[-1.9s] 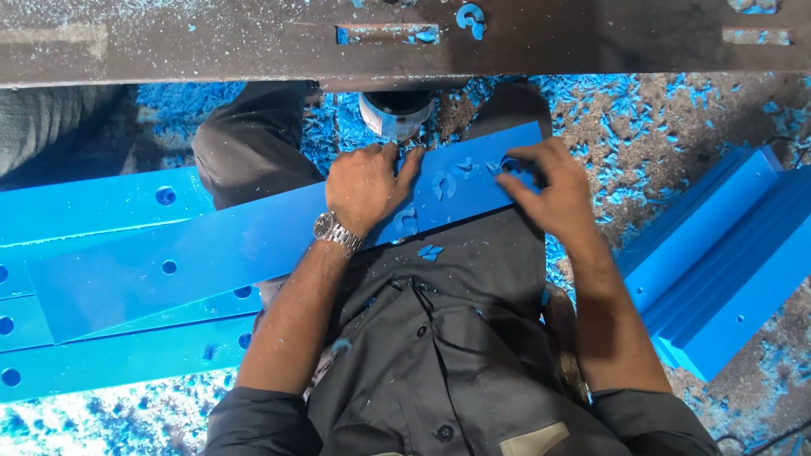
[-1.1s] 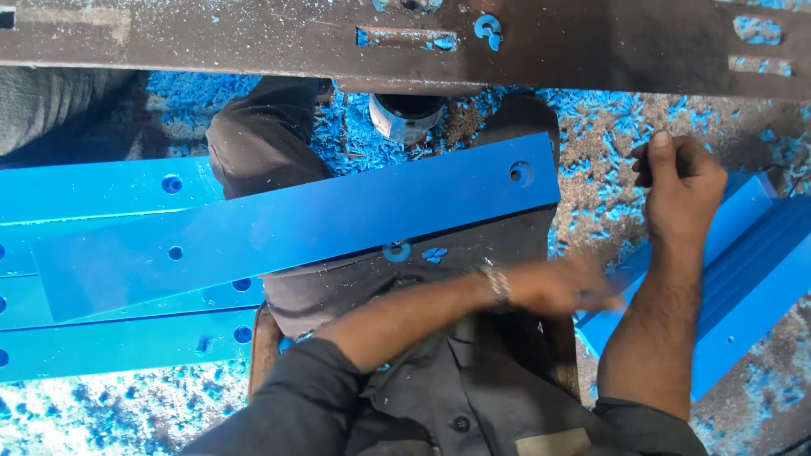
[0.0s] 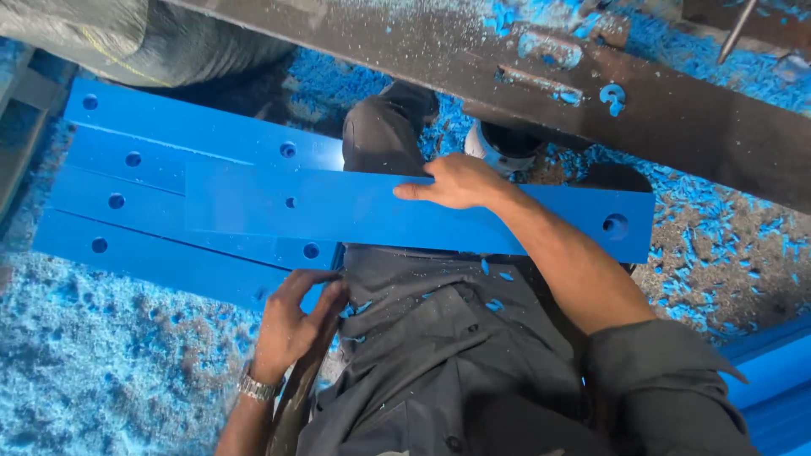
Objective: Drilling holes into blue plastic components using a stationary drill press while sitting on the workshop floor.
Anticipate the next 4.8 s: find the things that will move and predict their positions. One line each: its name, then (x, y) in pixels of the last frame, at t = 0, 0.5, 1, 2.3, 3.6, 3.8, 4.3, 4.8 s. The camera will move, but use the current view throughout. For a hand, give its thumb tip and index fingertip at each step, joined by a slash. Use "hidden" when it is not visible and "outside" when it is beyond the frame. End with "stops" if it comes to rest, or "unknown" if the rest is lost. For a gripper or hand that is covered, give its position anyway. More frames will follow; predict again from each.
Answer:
long blue plastic plate with two holes: (416, 212) (376, 39) (602, 187) (374, 267) (382, 266) (386, 269) (397, 256) (426, 217)
left hand: (333, 289)/(329, 277) (446, 256)/(430, 200) (556, 221)/(569, 180) (349, 307)/(358, 249) (353, 299)/(369, 241) (351, 303)/(372, 240) (370, 283)/(391, 226) (409, 245)/(430, 188)
right hand: (402, 199)/(444, 192) (539, 61)/(538, 77) outside (595, 144)/(599, 138) (572, 103)/(574, 81) (567, 103)/(571, 90) (601, 102)/(606, 97) (759, 78)/(746, 86)

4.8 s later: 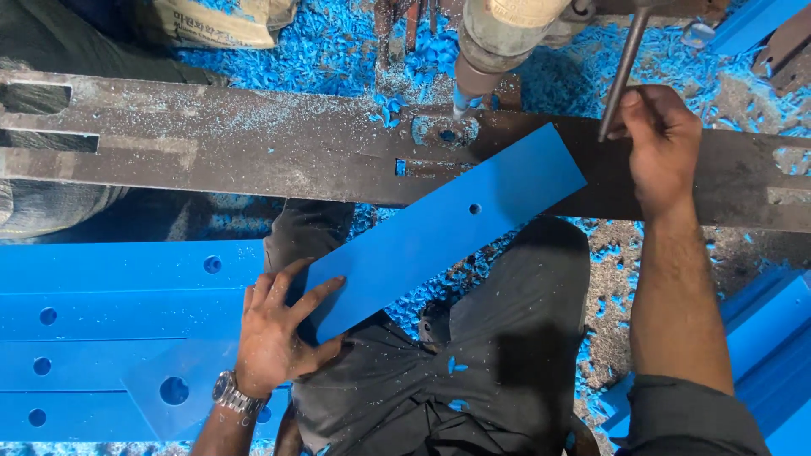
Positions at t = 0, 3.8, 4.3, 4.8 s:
long blue plastic plate with two holes: (365, 279) (349, 203) (352, 203) (343, 206)
metal drill press feed handle: (623, 73) hidden hidden (607, 16)
left hand: (337, 341)/(340, 281) (434, 182)/(418, 104) stops

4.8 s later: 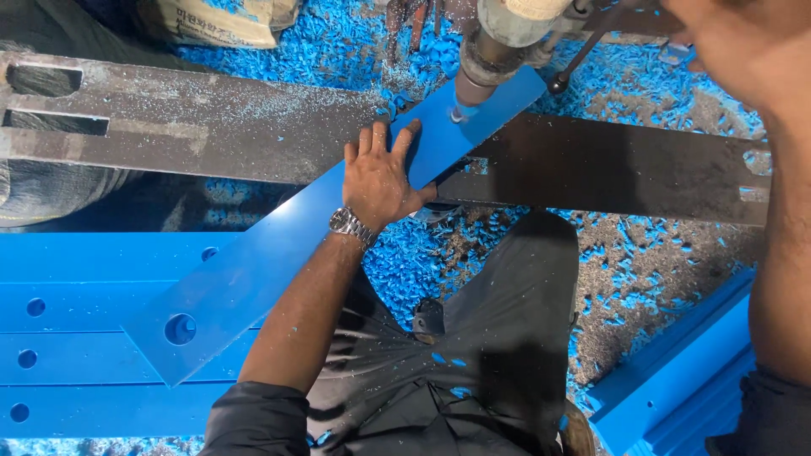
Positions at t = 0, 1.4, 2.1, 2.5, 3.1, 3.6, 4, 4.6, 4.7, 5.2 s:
long blue plastic plate with two holes: (340, 218) (340, 222) (338, 221) (339, 221) (325, 207) (325, 195) (329, 203) (321, 182) (315, 179) (314, 179)
metal drill press feed handle: (590, 44) (652, 23) (638, 26) (641, 23) (634, 30) (629, 52) (634, 52) (635, 66) (633, 56) (627, 63)
left hand: (432, 193)/(413, 120) (446, 182)/(393, 101) (445, 182)/(390, 102) (445, 184)/(389, 104) (420, 197)/(367, 122) (408, 198)/(352, 131) (410, 198)/(351, 129) (403, 197)/(352, 123) stops
right hand: (686, 8)/(696, 17) (652, 42)/(649, 36) (633, 48)/(632, 26) (634, 47)/(635, 23) (623, 62)/(622, 55) (596, 68)/(589, 92) (600, 76)/(589, 97) (602, 78)/(593, 104) (601, 78)/(591, 105) (598, 73)/(585, 100)

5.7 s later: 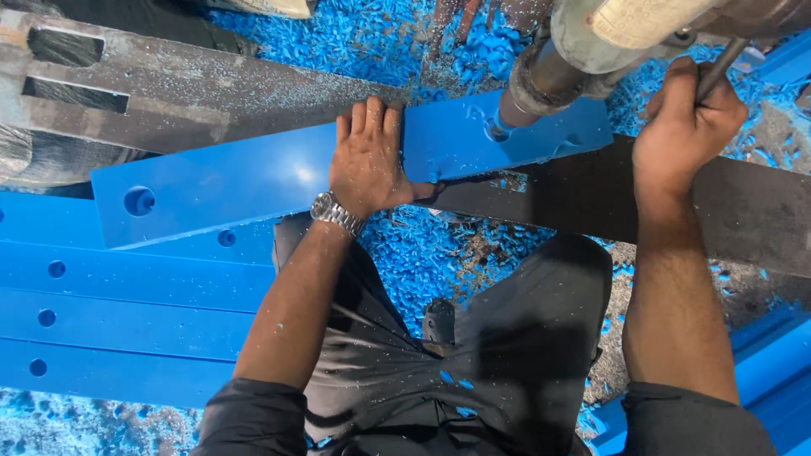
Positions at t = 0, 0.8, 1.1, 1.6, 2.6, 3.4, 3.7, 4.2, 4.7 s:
metal drill press feed handle: (720, 66) (720, 59) (712, 56) (705, 59) (705, 52) (703, 51) (710, 47) (710, 45) (706, 55)
right hand: (685, 65)/(660, 93) (686, 56)/(660, 87) (683, 52)/(659, 82) (678, 56)/(657, 84) (665, 36)/(653, 68) (678, 28)/(678, 36) (680, 24)/(692, 21) (688, 47)/(712, 38) (701, 48)/(725, 19)

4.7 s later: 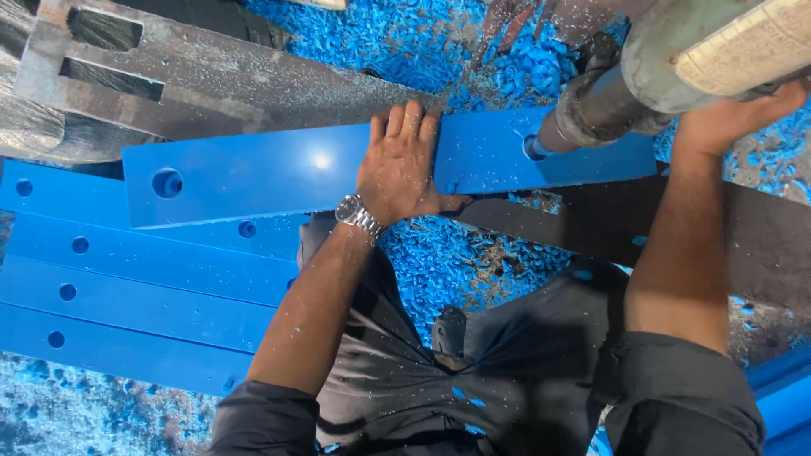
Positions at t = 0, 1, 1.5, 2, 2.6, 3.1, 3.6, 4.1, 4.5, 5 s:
long blue plastic plate with two holes: (388, 163) (387, 163) (385, 170) (380, 177) (377, 277) (416, 327) (422, 322) (420, 322) (417, 322) (413, 321)
metal drill press feed handle: (767, 87) outside (787, 118) (764, 119) (733, 140) (733, 140) hidden hidden hidden hidden
left hand: (464, 209)/(428, 114) (468, 195)/(430, 103) (465, 204)/(425, 113) (465, 212)/(427, 117) (438, 324)/(430, 233) (489, 377)/(486, 287) (490, 368)/(488, 279) stops
right hand: (757, 78)/(787, 49) (798, 164)/(788, 185) unknown

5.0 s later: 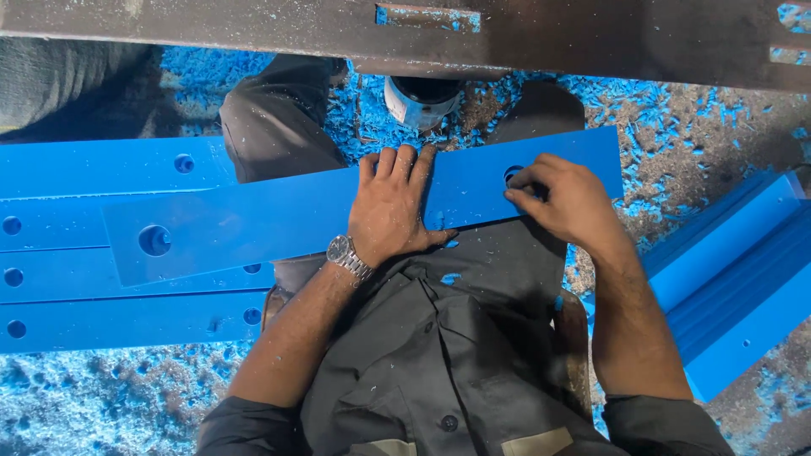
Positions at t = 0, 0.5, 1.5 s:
left hand: (450, 238)/(429, 145) (450, 236)/(427, 144) (466, 235)/(436, 142)
right hand: (508, 196)/(517, 183) (515, 194)/(518, 185) (513, 169)/(513, 147)

